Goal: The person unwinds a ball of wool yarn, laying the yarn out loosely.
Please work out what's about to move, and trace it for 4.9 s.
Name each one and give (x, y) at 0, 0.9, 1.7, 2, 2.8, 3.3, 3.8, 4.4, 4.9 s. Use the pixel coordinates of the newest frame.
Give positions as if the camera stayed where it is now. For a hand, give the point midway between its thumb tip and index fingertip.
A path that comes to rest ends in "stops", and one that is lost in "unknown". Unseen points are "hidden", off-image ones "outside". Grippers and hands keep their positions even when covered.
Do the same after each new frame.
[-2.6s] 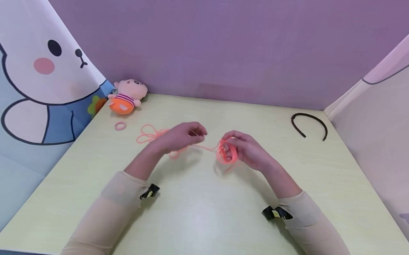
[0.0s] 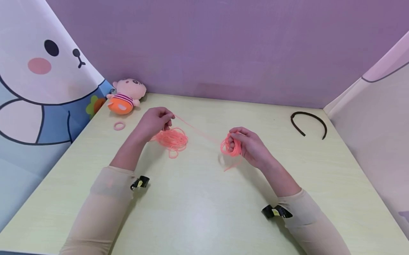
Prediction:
coral pink yarn ball: (231, 147) (226, 153) (225, 153) (227, 152) (230, 148) (230, 148) (229, 148) stops
left hand: (171, 117) (215, 147) (208, 148) (201, 146) (184, 131) (172, 122) (194, 134) (215, 153) (205, 140)
right hand: (229, 134) (223, 143) (222, 143) (223, 141) (228, 137) (228, 137) (226, 137) stops

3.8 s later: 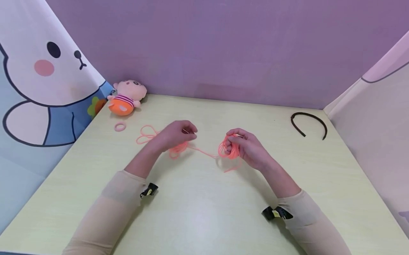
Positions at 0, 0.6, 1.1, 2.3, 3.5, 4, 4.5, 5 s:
left hand: (195, 135) (215, 154) (206, 140) (181, 122) (207, 142) (209, 146) (203, 136) (195, 130)

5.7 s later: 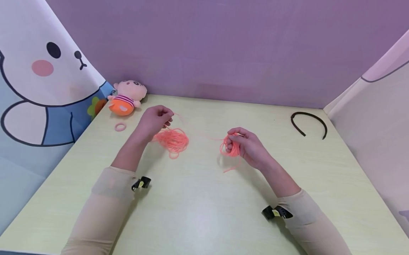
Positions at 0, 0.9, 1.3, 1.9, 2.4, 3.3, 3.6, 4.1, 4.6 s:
left hand: (171, 115) (208, 141) (214, 150) (204, 139) (197, 132) (167, 111) (155, 103) (155, 104) (197, 128)
right hand: (228, 136) (223, 142) (223, 144) (225, 138) (228, 135) (229, 136) (228, 135) (227, 133) (221, 140)

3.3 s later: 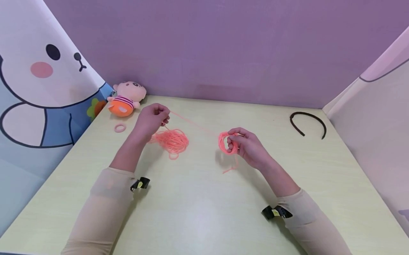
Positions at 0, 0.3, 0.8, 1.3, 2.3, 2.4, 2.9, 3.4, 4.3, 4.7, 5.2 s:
left hand: (167, 112) (154, 104) (154, 105) (197, 129) (199, 130) (196, 128) (178, 117) (162, 106) (170, 113) (209, 138) (211, 144)
right hand: (228, 136) (227, 136) (226, 134) (221, 140) (225, 136) (225, 136) (226, 136) (226, 136) (229, 133) (223, 137) (224, 136)

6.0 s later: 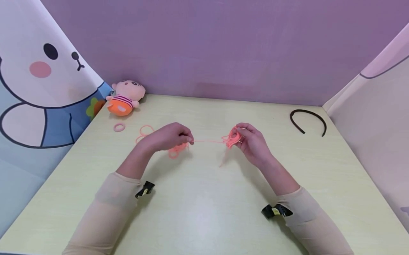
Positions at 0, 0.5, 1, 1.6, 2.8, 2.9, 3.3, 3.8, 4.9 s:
coral pink yarn ball: (233, 138) (238, 138) (229, 147) (226, 149) (232, 143) (232, 143) (230, 144) (225, 148) (225, 149)
left hand: (190, 142) (178, 131) (180, 121) (214, 146) (171, 114) (166, 110) (171, 115) (212, 141) (208, 140)
right hand: (236, 127) (239, 125) (225, 136) (221, 140) (231, 131) (231, 131) (227, 133) (221, 140) (221, 140)

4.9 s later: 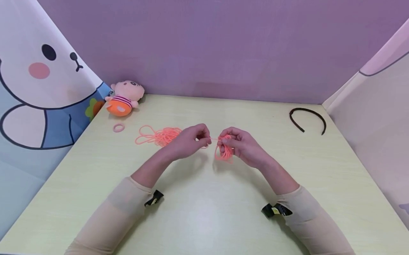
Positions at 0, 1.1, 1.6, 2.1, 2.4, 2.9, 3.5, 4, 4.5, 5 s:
coral pink yarn ball: (224, 148) (233, 136) (229, 143) (223, 149) (223, 150) (223, 150) (226, 143) (229, 143) stops
left hand: (207, 140) (175, 130) (171, 118) (213, 143) (216, 145) (214, 144) (197, 131) (179, 120) (158, 104) (160, 106)
right hand: (220, 140) (237, 124) (229, 131) (220, 140) (219, 142) (219, 141) (228, 132) stops

